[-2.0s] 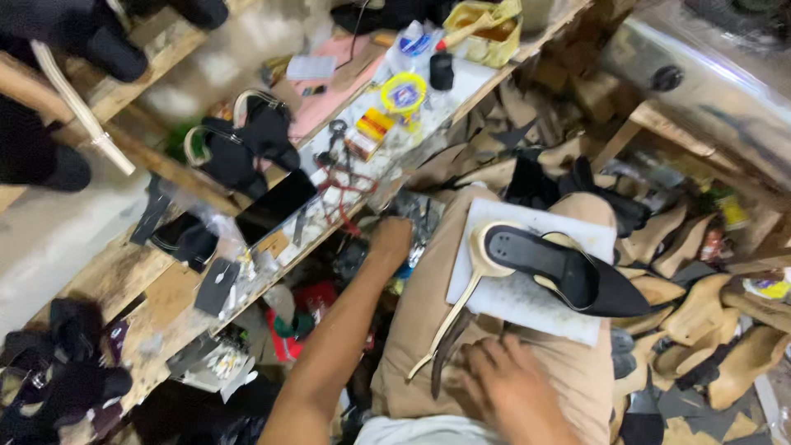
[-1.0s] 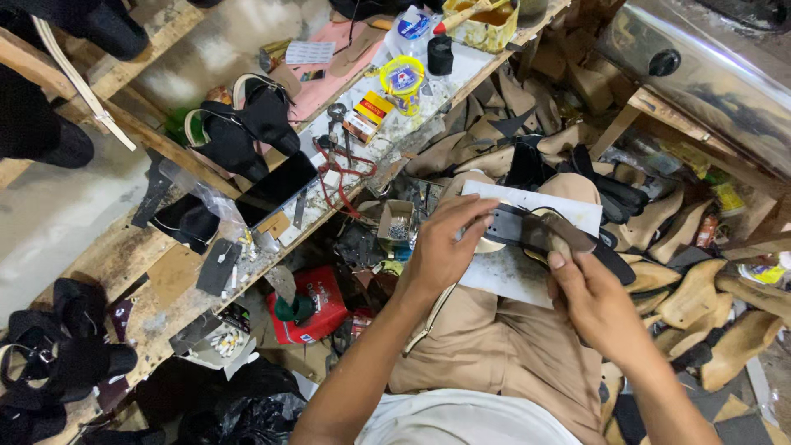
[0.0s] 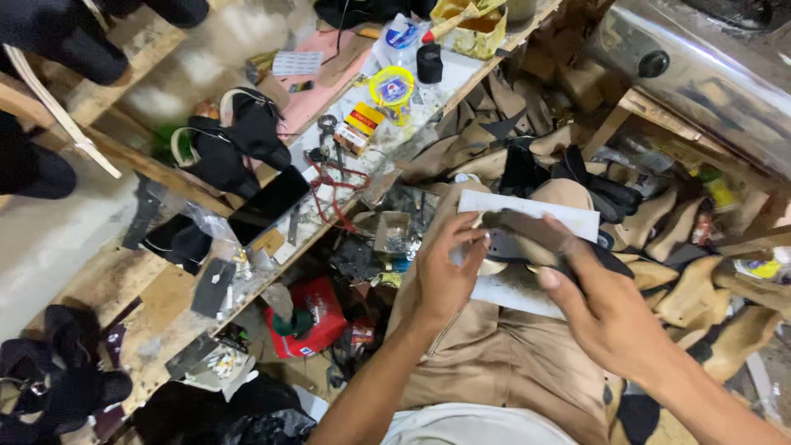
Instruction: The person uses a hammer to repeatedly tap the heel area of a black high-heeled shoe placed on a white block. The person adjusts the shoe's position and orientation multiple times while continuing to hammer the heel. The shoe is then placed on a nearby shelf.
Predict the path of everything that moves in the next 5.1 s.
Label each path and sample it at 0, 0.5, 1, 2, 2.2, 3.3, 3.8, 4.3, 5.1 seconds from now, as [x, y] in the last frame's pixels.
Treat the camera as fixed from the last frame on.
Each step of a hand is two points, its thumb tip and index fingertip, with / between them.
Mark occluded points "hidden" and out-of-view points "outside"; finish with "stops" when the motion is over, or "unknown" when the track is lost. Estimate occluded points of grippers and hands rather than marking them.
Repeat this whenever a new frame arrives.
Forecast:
cobbler's hammer: [546, 257] [527, 266] [629, 289] [578, 269] [553, 268] [580, 306] [563, 256] [562, 260] [527, 262]
black high-heeled shoe with ankle strap: [531, 247] [549, 254] [536, 250] [536, 250] [536, 250] [543, 251] [536, 250] [540, 250] [548, 250]
left hand: [485, 240]/[470, 211] [502, 268]/[483, 218] [399, 222]/[398, 219] [400, 231]/[400, 221] [408, 235]/[407, 225] [478, 248]/[464, 216] [483, 258]/[495, 235] [452, 210]/[452, 195] [485, 244]/[463, 211]
right hand: [550, 277]/[545, 237] [562, 293]/[566, 294] [639, 309]/[607, 292] [576, 292]/[564, 301] [551, 293]/[558, 313] [544, 300]/[549, 272] [565, 279]/[562, 259] [567, 278]/[556, 306] [541, 294]/[560, 288]

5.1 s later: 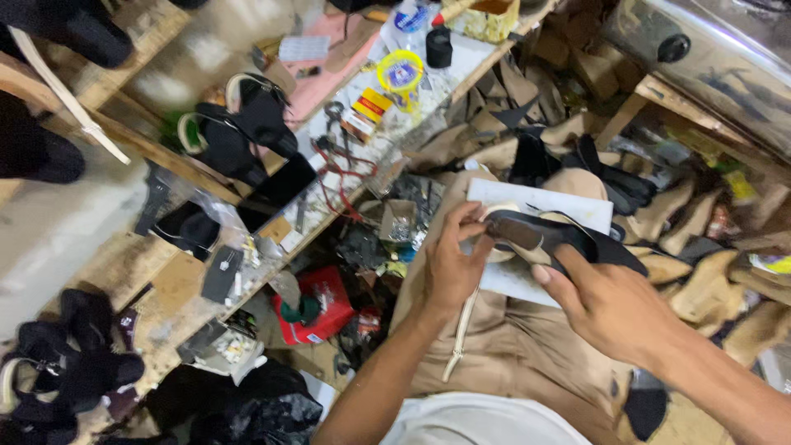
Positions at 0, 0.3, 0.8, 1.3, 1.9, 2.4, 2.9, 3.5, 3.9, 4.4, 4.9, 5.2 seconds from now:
cobbler's hammer: [536, 253] [537, 259] [678, 247] [552, 256] [541, 265] [564, 280] [565, 269] [554, 251] [585, 299] [540, 276] [658, 301] [630, 306]
black high-heeled shoe with ankle strap: [559, 241] [560, 243] [552, 241] [553, 235] [555, 243] [555, 243] [555, 243] [545, 240] [550, 241] [553, 241] [545, 241] [532, 241]
left hand: [493, 235]/[472, 201] [494, 235]/[473, 201] [510, 255]/[479, 188] [509, 256]/[475, 191] [445, 222]/[435, 198] [399, 217]/[401, 216] [392, 214]/[384, 210] [477, 231]/[488, 217] [491, 237]/[495, 210] [493, 236]/[494, 205] [493, 252]/[480, 185] [487, 254]/[472, 188]
right hand: [550, 286]/[569, 280] [542, 290]/[556, 281] [653, 282]/[632, 282] [578, 284]/[563, 304] [553, 291]/[555, 287] [571, 299]/[564, 315] [570, 291]/[564, 312] [562, 278]/[550, 301] [586, 314]/[567, 303] [547, 301]/[544, 289] [627, 325]/[607, 337] [594, 317]/[580, 314]

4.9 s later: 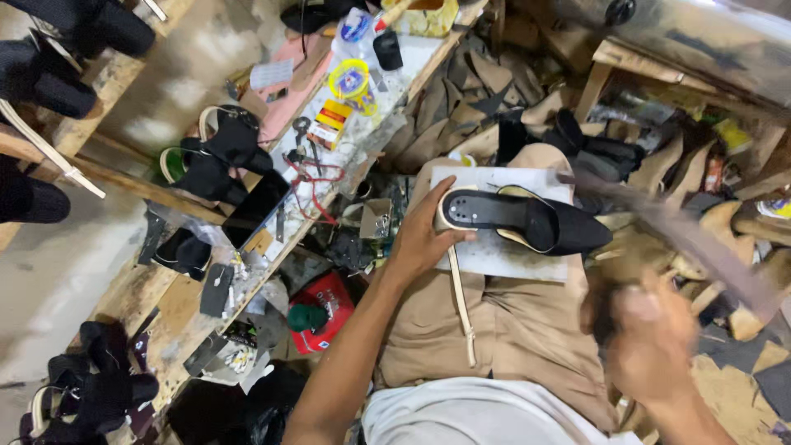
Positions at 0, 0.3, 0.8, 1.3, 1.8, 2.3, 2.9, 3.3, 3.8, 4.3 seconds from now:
cobbler's hammer: [633, 260] [604, 268] [523, 248] [544, 257] [570, 254] [540, 243] [538, 243] [569, 210] [546, 204] [605, 210]
black high-heeled shoe with ankle strap: [522, 218] [510, 221] [530, 215] [528, 216] [528, 216] [528, 216] [537, 221] [518, 224] stops
left hand: [474, 237]/[451, 173] [470, 239]/[445, 178] [479, 238]/[451, 175] [387, 226]/[387, 224] [388, 218]/[389, 216] [418, 212]/[415, 197] [477, 210]/[477, 178] [478, 213]/[471, 174] [480, 219]/[464, 169] [479, 242]/[440, 163]
right hand: [604, 288]/[591, 303] [569, 283]/[561, 284] [528, 272]/[530, 268] [553, 280]/[542, 288] [575, 277]/[559, 297] [545, 268]/[540, 274] [553, 269]/[550, 261] [580, 232]/[563, 209] [580, 230]/[566, 260] [594, 255]/[584, 261]

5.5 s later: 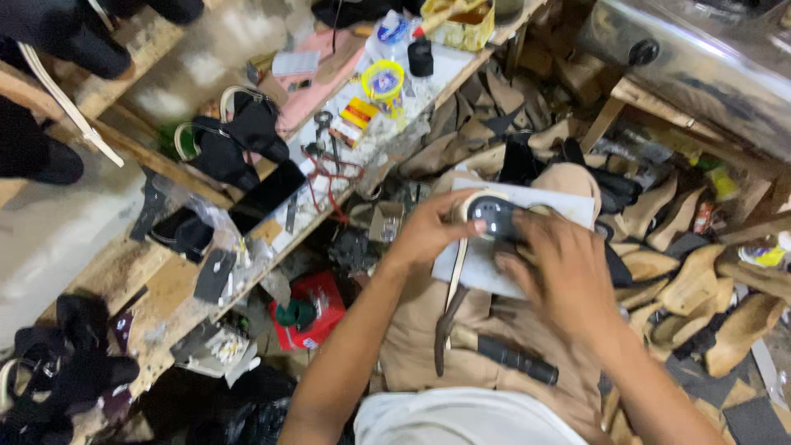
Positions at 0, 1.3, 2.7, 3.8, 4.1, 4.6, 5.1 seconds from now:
black high-heeled shoe with ankle strap: [513, 226] [491, 222] [494, 235] [306, 73] [279, 92] stops
left hand: [486, 228]/[485, 192] [451, 237]/[444, 187] [479, 262]/[485, 221] [327, 191]/[287, 171] [302, 179]/[283, 180] [308, 170]/[283, 174] [303, 197]/[280, 190]
right hand: [505, 266]/[523, 219] [480, 241]/[492, 196] [536, 230]/[527, 246] [351, 139]/[353, 81] [323, 133]/[309, 91] [330, 137]/[325, 82] [396, 11]/outside

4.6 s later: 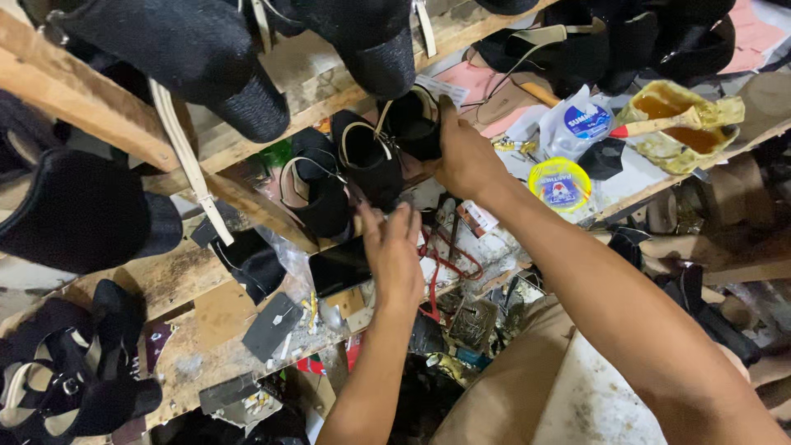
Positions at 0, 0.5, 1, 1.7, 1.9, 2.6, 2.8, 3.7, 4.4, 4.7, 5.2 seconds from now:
black high-heeled shoe with ankle strap: [544, 52] [535, 51] [552, 27] [661, 338] outside [707, 440] [708, 444] [683, 418] [687, 407] [677, 433] [692, 439]
left hand: [402, 214]/[368, 198] [392, 255]/[363, 225] [423, 256]/[409, 227] [591, 356]/[536, 264] outside/[612, 327] [561, 368]/[584, 318] [571, 346]/[568, 315] [570, 333]/[556, 334] [517, 303]/[504, 301] [454, 283]/[454, 278] [456, 275]/[455, 275]
right hand: [431, 173]/[450, 109] [568, 55]/[567, 20] outside [635, 357]/[646, 257] [668, 428]/[679, 370] [583, 400]/[614, 337] [578, 391]/[622, 333] [577, 379]/[597, 318] [577, 379]/[608, 328] [594, 434]/[653, 383] outside/[621, 417]

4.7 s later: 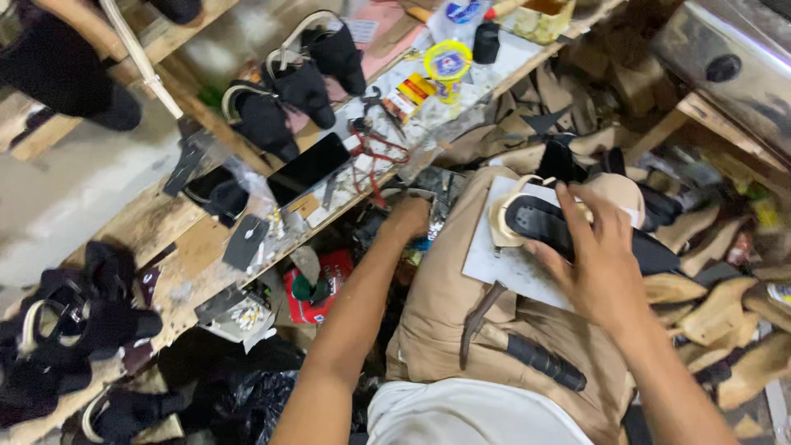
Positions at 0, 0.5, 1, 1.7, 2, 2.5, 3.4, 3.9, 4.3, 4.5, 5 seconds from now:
cobbler's hammer: [512, 345] [512, 345] [512, 345] [579, 320] [653, 250] [571, 234] [567, 244] [670, 251] [573, 271] [601, 258] [621, 264]
black high-heeled shoe with ankle strap: [578, 235] [594, 240] [583, 228] [605, 244] [580, 237] [592, 235] [585, 237] [567, 240] [576, 243] stops
left hand: [419, 219]/[420, 216] [418, 209]/[419, 211] [428, 204]/[425, 192] [526, 215]/[529, 188] [525, 218]/[520, 185] [524, 218]/[512, 182] [532, 248]/[498, 175] [529, 253]/[477, 169] [445, 205]/[440, 190] [417, 213]/[418, 214] [412, 216]/[413, 218]
right hand: [523, 260]/[554, 202] [531, 276]/[543, 244] [517, 251]/[528, 191] [565, 326]/[556, 295] [643, 283]/[625, 251] [579, 268]/[583, 241] [566, 271]/[574, 280] [618, 275]/[606, 285] [576, 288]/[574, 305] [602, 283]/[586, 306] [616, 285]/[592, 311]

